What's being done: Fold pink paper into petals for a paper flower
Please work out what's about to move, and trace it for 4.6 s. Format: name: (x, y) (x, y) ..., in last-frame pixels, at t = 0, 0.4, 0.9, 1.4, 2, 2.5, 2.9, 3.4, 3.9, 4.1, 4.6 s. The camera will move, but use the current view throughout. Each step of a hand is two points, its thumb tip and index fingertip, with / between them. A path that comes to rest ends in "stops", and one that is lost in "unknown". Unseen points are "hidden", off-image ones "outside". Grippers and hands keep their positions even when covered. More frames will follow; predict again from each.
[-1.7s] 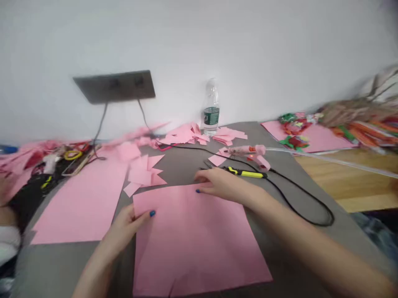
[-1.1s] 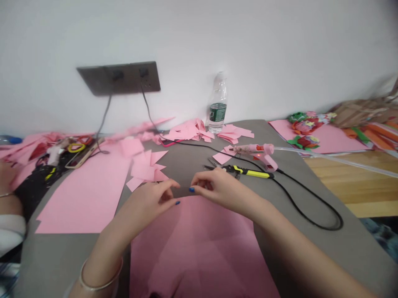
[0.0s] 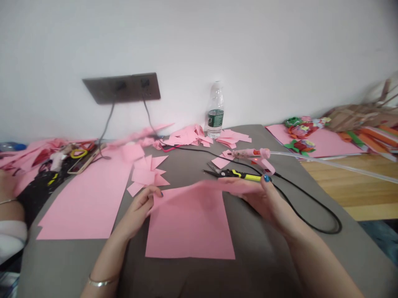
pink paper sheet: (193, 211) (203, 247) (198, 261) (185, 241) (191, 252) (206, 241) (200, 242) (192, 226) (205, 210) (207, 209) (195, 230)
left hand: (158, 195)/(159, 195) (174, 204)/(174, 200) (180, 217)/(182, 223) (155, 210)/(154, 216) (179, 221)/(170, 235) (155, 223)/(144, 234) (169, 208)/(175, 203) (166, 196)/(170, 194) (209, 244)/(194, 192) (204, 248)/(190, 194) (137, 213)/(136, 225)
right hand: (256, 173)/(229, 192) (212, 206)/(204, 199) (195, 220)/(190, 224) (232, 197)/(228, 197) (206, 210)/(202, 220) (232, 199)/(230, 209) (212, 199)/(212, 207) (219, 208)/(213, 212) (200, 213)/(203, 212) (210, 230)/(198, 207) (248, 179)/(240, 188)

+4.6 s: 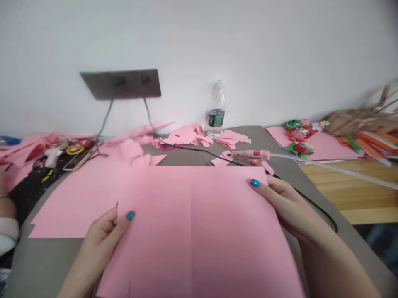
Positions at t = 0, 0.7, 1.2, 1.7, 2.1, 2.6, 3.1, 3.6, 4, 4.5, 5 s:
pink paper sheet: (193, 232) (185, 240) (186, 235) (185, 237) (186, 237) (187, 238) (190, 235) (190, 228) (190, 228) (194, 223) (195, 221)
left hand: (134, 213)/(132, 225) (181, 207)/(181, 187) (186, 210)/(181, 188) (187, 211)/(181, 188) (176, 214)/(182, 191) (178, 215)/(182, 194) (180, 212)/(182, 189) (191, 225)/(185, 196) (190, 227)/(182, 199) (191, 230)/(188, 203) (200, 237)/(187, 204)
right hand: (248, 181)/(239, 190) (217, 199)/(220, 203) (220, 194)/(213, 197) (220, 197)/(216, 202) (221, 202)/(222, 213) (224, 205)/(231, 220) (225, 201)/(219, 204) (228, 202)/(245, 221) (231, 215)/(223, 215) unknown

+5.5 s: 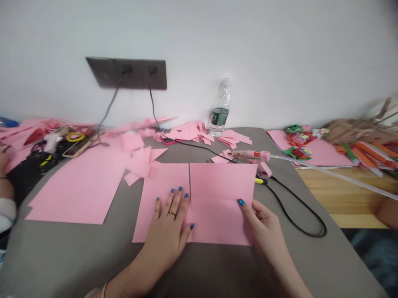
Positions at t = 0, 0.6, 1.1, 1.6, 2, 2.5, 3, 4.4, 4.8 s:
pink paper sheet: (196, 203) (197, 204) (241, 212) (202, 223) (203, 247) (189, 259) (192, 231) (186, 221) (192, 232)
left hand: (187, 220)/(188, 195) (180, 217)/(189, 195) (181, 216)/(187, 195) (176, 217)/(185, 217) (181, 226)/(187, 220) (184, 227)/(186, 242) (171, 209)/(160, 228) (173, 201)/(171, 194) (174, 211)/(163, 187)
right hand: (240, 200)/(231, 202) (239, 208)/(233, 208) (259, 209)/(248, 211) (222, 205)/(216, 209) (221, 204)/(212, 208) (202, 222)/(199, 228) (216, 212)/(215, 221) (210, 213)/(204, 212) (214, 210)/(216, 218)

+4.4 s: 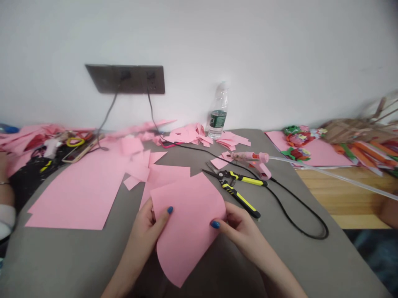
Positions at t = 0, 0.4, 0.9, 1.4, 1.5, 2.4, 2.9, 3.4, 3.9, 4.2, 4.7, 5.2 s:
pink paper sheet: (187, 225) (193, 236) (200, 234) (186, 261) (187, 261) (202, 239) (197, 217) (231, 258) (183, 254) (197, 257) (193, 256) (192, 259)
left hand: (173, 205)/(171, 197) (175, 215)/(164, 191) (183, 231)/(192, 226) (185, 234)/(188, 243) (184, 236)/(187, 243) (168, 222)/(164, 248) (159, 200)/(155, 224) (166, 192)/(172, 207) (178, 202)/(191, 198) (184, 212)/(179, 221) (186, 218)/(175, 221) (191, 221)/(185, 230)
right hand: (210, 217)/(204, 216) (215, 213)/(217, 221) (219, 210)/(225, 218) (199, 230)/(197, 240) (208, 229)/(204, 236) (219, 213)/(230, 225) (221, 216)/(228, 226) (220, 220)/(218, 235) (203, 215)/(204, 225) (204, 215)/(207, 227) (205, 210)/(199, 200) (192, 216)/(191, 225)

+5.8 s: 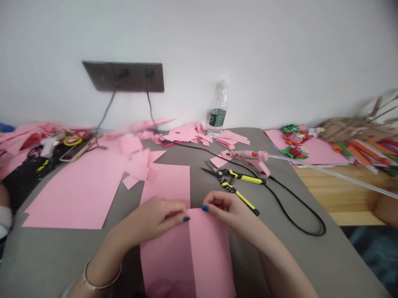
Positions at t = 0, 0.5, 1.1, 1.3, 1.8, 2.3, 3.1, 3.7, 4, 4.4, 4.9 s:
pink paper sheet: (188, 252) (196, 212) (196, 214) (196, 209) (196, 205) (240, 206) (179, 198) (120, 186) (124, 189) (130, 194) (151, 198)
pink paper half sheet: (166, 184) (166, 184) (166, 184) (166, 184) (166, 184) (166, 184) (166, 184) (166, 184) (166, 206) (175, 202) (219, 192)
small pink paper piece: hidden hidden hidden hidden hidden (168, 205) (167, 201) (124, 191) (126, 192) (129, 192) (148, 197)
left hand: (187, 214)/(180, 226) (181, 197)/(188, 181) (179, 206)/(187, 183) (182, 206)/(188, 187) (179, 205)/(189, 186) (177, 204)/(187, 186) (153, 187)/(154, 179) (114, 183)/(102, 172) unknown
right hand: (201, 205)/(207, 213) (214, 187)/(220, 199) (215, 199)/(219, 211) (216, 198)/(217, 207) (215, 200)/(222, 218) (251, 200)/(243, 207) (191, 197)/(191, 188) (190, 183)/(183, 169) (181, 179)/(177, 163) (201, 177)/(200, 182) (253, 176)/(249, 186)

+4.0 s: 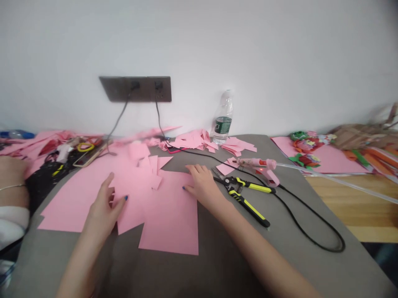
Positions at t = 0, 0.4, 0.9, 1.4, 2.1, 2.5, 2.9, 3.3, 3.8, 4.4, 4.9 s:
pink paper sheet: (133, 195) (139, 199) (159, 205) (153, 195) stops
pink paper half sheet: (173, 213) (182, 209) (227, 200) (201, 205) (189, 195) (189, 193) (189, 199) (181, 196) (184, 196) (179, 198) (187, 194)
small pink paper piece: (134, 197) (137, 198) (156, 203) hidden hidden hidden hidden hidden hidden hidden hidden
right hand: (188, 185)/(184, 169) (208, 185)/(207, 189) (262, 185)/(258, 195) (233, 186)/(224, 179) (204, 205)/(203, 214) (215, 207)/(213, 217) (231, 204)/(225, 198) (230, 202)/(229, 209) (208, 211)/(204, 223) (232, 206)/(228, 204) (228, 208)/(226, 220)

